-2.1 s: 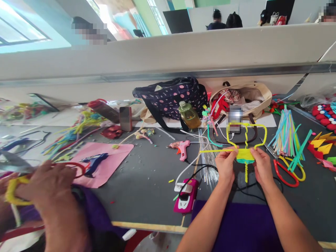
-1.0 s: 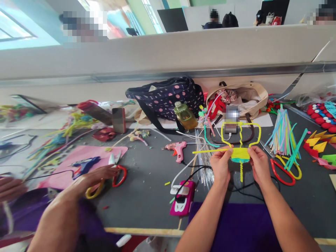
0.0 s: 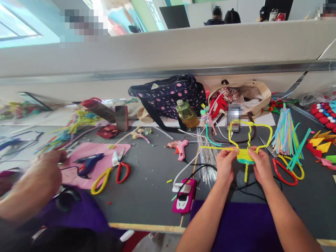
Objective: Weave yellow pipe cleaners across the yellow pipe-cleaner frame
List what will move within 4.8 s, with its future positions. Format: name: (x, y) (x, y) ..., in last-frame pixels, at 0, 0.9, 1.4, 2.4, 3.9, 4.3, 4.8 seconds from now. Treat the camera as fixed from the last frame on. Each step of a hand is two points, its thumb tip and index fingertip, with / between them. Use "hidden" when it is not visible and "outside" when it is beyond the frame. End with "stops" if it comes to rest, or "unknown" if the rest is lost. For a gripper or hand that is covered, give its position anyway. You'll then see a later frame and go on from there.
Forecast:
yellow pipe-cleaner weaving strands: (218, 148) (219, 147) (219, 147) (219, 147) (225, 133) stops
left hand: (239, 150)/(237, 149) (240, 151)/(238, 149) (240, 151)/(238, 150) (240, 151)/(238, 150) (245, 152)/(242, 153) (240, 151)/(237, 153) (239, 151)/(237, 153)
right hand: (249, 151)/(248, 150) (249, 151)/(250, 153) (250, 151)/(250, 152) (249, 151)/(250, 152) (246, 152)/(247, 154) (245, 154)/(242, 153) (245, 153)/(241, 153)

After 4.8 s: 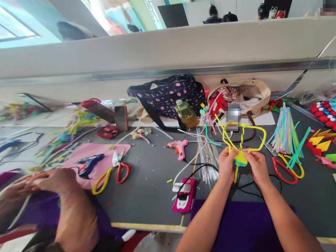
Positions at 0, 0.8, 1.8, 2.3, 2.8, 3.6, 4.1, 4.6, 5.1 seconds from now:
yellow pipe-cleaner frame with green woven band: (243, 146) (242, 146) (255, 154) (254, 151) (250, 146) (247, 142) (241, 140) (236, 142) (240, 141)
yellow pipe-cleaner weaving strands: (225, 131) (225, 131) (255, 129) (255, 130) (253, 138) (254, 143) (252, 149) (263, 143) (259, 135)
left hand: (239, 151)/(236, 152) (239, 149)/(236, 151) (250, 158)/(249, 158) (254, 165)/(247, 156) (250, 157)/(242, 153) (248, 156)/(242, 155) (242, 152)/(237, 152) (238, 150)/(232, 150) (243, 152)/(236, 152)
right hand: (244, 153)/(241, 152) (245, 154)/(241, 151) (249, 151)/(250, 153) (249, 150)/(252, 154) (251, 149)/(254, 151) (255, 147)/(256, 142) (253, 150)/(256, 151) (259, 144)/(260, 145) (251, 147)/(254, 149)

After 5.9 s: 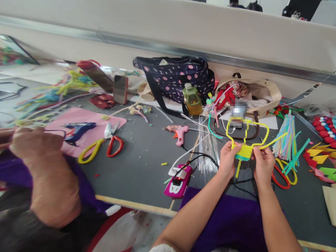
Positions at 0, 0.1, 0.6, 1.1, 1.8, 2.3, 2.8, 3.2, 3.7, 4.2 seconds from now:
yellow pipe-cleaner weaving strands: (272, 142) (273, 142) (269, 142) (264, 140) (248, 138) (246, 136) (244, 136) (244, 136) (251, 141) (250, 140)
left hand: (242, 145)/(239, 146) (242, 145)/(240, 145) (246, 147)/(242, 147) (247, 147)/(244, 147) (248, 148)/(244, 149) (248, 149)/(244, 150) (247, 149)/(244, 146) (247, 150)/(244, 145) (250, 154)/(249, 150) (249, 153)/(247, 148)
right hand: (255, 147)/(256, 149) (256, 147)/(256, 150) (254, 147)/(254, 149) (253, 148)/(254, 148) (253, 148)/(251, 147) (252, 148)/(255, 142) (252, 148)/(258, 140) (255, 148)/(262, 141) (254, 149)/(253, 150) (254, 149)/(256, 142)

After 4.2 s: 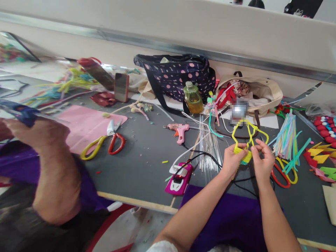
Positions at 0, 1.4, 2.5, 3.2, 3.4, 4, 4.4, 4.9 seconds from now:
yellow pipe-cleaner weaving strands: (251, 139) (256, 145) (233, 141) (231, 140) stops
left hand: (250, 151)/(248, 147) (247, 150)/(242, 149) (246, 148)/(242, 147) (244, 145)/(240, 146) stops
right hand: (254, 148)/(257, 141) (254, 151)/(254, 150) (265, 147)/(263, 146) (249, 148)/(249, 150) (249, 148)/(249, 150) (253, 148)/(251, 149) (253, 148)/(253, 149) (252, 149)/(252, 152)

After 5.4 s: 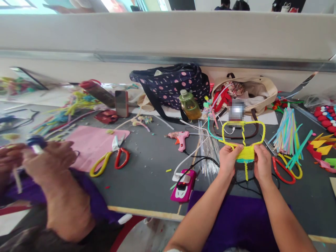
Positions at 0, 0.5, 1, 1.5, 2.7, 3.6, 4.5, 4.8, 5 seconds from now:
yellow pipe-cleaner frame with green woven band: (244, 143) (245, 143) (245, 142) (246, 143) (246, 144) (257, 160) (257, 151) stops
yellow pipe-cleaner weaving strands: (228, 143) (228, 143) (228, 144) (229, 143) (231, 142) (247, 151) (253, 143) stops
left hand: (243, 146)/(241, 147) (243, 146)/(242, 147) (243, 145)/(242, 146) (245, 146)/(243, 147) (245, 148)/(242, 151) (257, 161)/(252, 159) (258, 164)/(254, 154) stops
right hand: (254, 146)/(252, 149) (249, 148)/(248, 149) (248, 148)/(247, 149) (248, 149)/(248, 149) (247, 149)/(247, 150) (248, 149)/(248, 155) (252, 147)/(252, 149) (251, 148)/(250, 148) (251, 147)/(249, 148)

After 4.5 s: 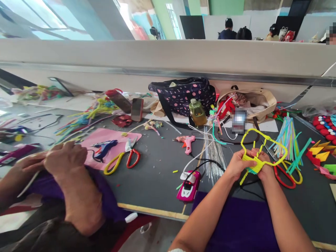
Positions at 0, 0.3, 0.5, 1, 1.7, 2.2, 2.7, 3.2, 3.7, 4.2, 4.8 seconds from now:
yellow pipe-cleaner frame with green woven band: (258, 154) (259, 152) (260, 152) (254, 149) (246, 146) (245, 146) (250, 146) (255, 149) (253, 146) (245, 144) (249, 143)
yellow pipe-cleaner weaving strands: (255, 147) (253, 147) (253, 147) (261, 147) (250, 142) (250, 146) (254, 152) (259, 147) (259, 151) (258, 152) (257, 155)
left hand: (259, 165)/(255, 156) (258, 162)/(255, 156) (258, 162)/(254, 156) (254, 156)/(250, 153) (247, 153)/(243, 148) (245, 151)/(241, 148) (250, 155)/(247, 150) (255, 160)/(254, 154) (253, 157)/(250, 152) (244, 150)/(241, 147) (247, 153)/(246, 150)
right hand: (253, 150)/(254, 153) (253, 151)/(251, 151) (253, 150)/(251, 152) (258, 148)/(259, 151) (251, 151)/(251, 150) (248, 150)/(249, 151) (258, 149)/(257, 147) (262, 148)/(256, 145) (261, 149)/(261, 153) (254, 152)/(253, 153) (252, 155)/(251, 155)

